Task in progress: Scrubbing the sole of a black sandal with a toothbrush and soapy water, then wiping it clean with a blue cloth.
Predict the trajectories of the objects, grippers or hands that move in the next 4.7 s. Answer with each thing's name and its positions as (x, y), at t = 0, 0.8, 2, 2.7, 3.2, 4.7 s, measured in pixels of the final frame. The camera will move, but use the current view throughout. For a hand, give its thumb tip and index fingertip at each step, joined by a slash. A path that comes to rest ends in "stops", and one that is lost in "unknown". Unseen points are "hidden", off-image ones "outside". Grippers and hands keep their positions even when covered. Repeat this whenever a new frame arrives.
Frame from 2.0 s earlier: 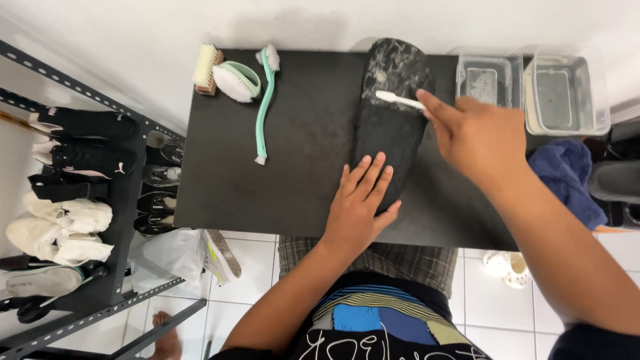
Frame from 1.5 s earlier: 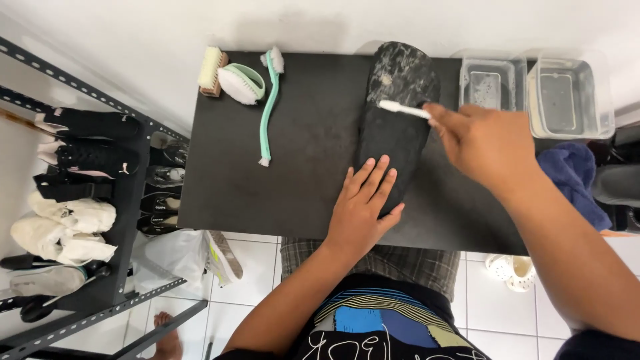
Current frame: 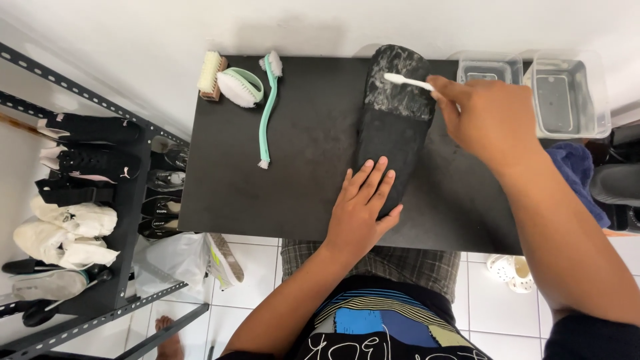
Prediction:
white and green toothbrush: (430, 87) (412, 66) (430, 79) (436, 133) (472, 127) (520, 199)
right hand: (442, 99)/(433, 86) (423, 74)/(415, 58) (440, 90)/(431, 68) (446, 145)/(434, 128) (473, 142)/(469, 124) (510, 216)/(516, 212)

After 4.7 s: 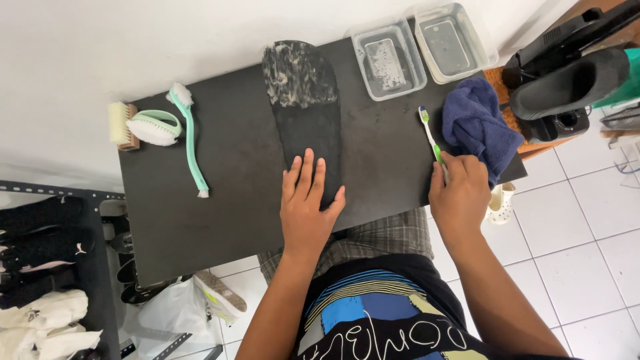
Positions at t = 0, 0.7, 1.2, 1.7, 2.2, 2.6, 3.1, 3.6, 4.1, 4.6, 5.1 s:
white and green toothbrush: (434, 146) (355, 142) stops
blue cloth: (480, 125) (470, 116) (316, 153) (346, 126) (330, 162) (323, 165) (307, 120) (317, 116) (324, 114) (324, 148) (310, 93)
black sandal sole: (306, 126) (305, 137) (302, 142) (306, 138) (302, 140) stops
left hand: (341, 187)/(322, 160) (341, 201)/(320, 178) (345, 204)/(322, 174) (342, 203)/(320, 175) stops
right hand: (441, 163)/(444, 157) (482, 118)/(493, 83) (343, 171)/(331, 143) (360, 131)/(358, 105) (344, 163)/(335, 137) (339, 171)/(327, 143) (324, 126)/(315, 97) (332, 124)/(320, 91) (334, 113)/(321, 85) (328, 147)/(322, 120) (311, 92)/(301, 67)

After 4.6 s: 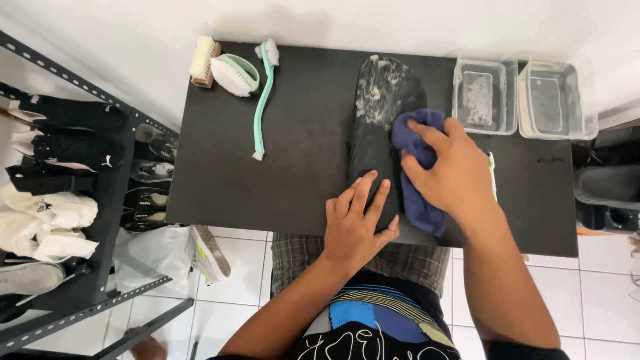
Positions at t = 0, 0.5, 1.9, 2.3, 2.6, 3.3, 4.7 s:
blue cloth: (418, 160) (421, 101) (389, 138) (398, 125) (385, 123) (387, 115) (368, 111)
black sandal sole: (378, 143) (380, 144) (367, 145) stops
right hand: (406, 158)/(408, 129) (409, 98)/(408, 70) (387, 159)/(382, 129) (394, 138)/(394, 110) (387, 143)/(381, 118) (382, 140)/(377, 111) (379, 119)/(354, 113)

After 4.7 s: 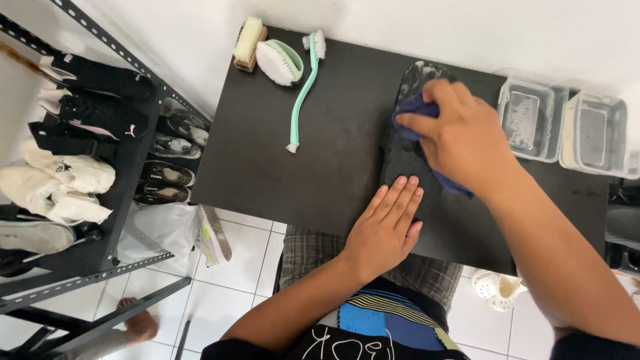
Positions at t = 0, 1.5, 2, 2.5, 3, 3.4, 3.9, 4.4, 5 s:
blue cloth: (416, 118) (447, 137) (445, 91) (444, 164) (432, 122) (435, 119) (482, 131) (455, 178) (459, 94)
black sandal sole: (406, 152) (404, 150) (417, 147) (405, 150) (404, 151) (406, 151) (421, 148) stops
right hand: (426, 128)/(401, 118) (475, 99)/(488, 63) (459, 107)/(448, 80) (420, 149)/(437, 121) (418, 142)/(431, 108) (430, 131)/(435, 92) (488, 124)/(491, 82) (441, 179)/(451, 156) (470, 108)/(440, 83)

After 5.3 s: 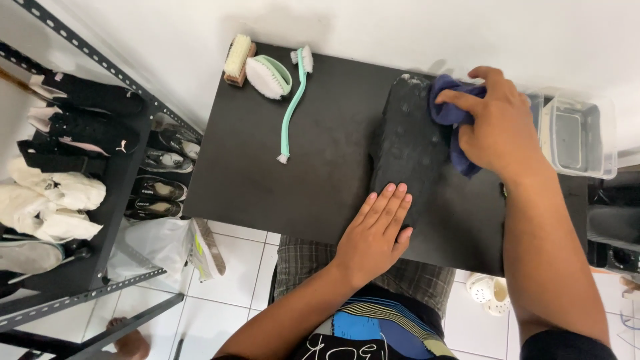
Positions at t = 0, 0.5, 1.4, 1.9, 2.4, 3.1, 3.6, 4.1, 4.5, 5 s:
blue cloth: (452, 110) (448, 120) (429, 117) (419, 105) (421, 110) (413, 187) (418, 112) (432, 145) (430, 122) (439, 150)
black sandal sole: (408, 156) (408, 156) (402, 155) (402, 156) (406, 158) (409, 138) (399, 156) stops
right hand: (472, 123)/(443, 99) (463, 126)/(435, 101) (430, 102)/(413, 82) (416, 100)/(386, 90) (418, 95)/(385, 94) (423, 184)/(400, 165) (424, 124)/(413, 91) (441, 158)/(422, 126) (442, 118)/(427, 97) (450, 165)/(437, 136)

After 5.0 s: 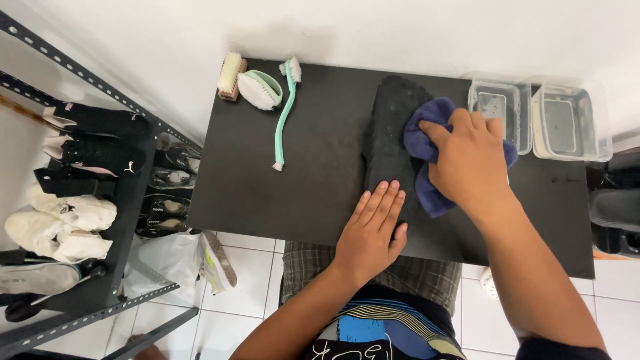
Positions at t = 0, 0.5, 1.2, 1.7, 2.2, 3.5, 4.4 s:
blue cloth: (430, 145) (452, 132) (446, 137) (432, 154) (412, 87) (403, 116) (427, 130)
right hand: (442, 159)/(427, 132) (461, 134)/(445, 100) (450, 146)/(443, 114) (433, 164)/(428, 135) (408, 83)/(399, 66) (400, 158)/(389, 127) (438, 158)/(415, 138)

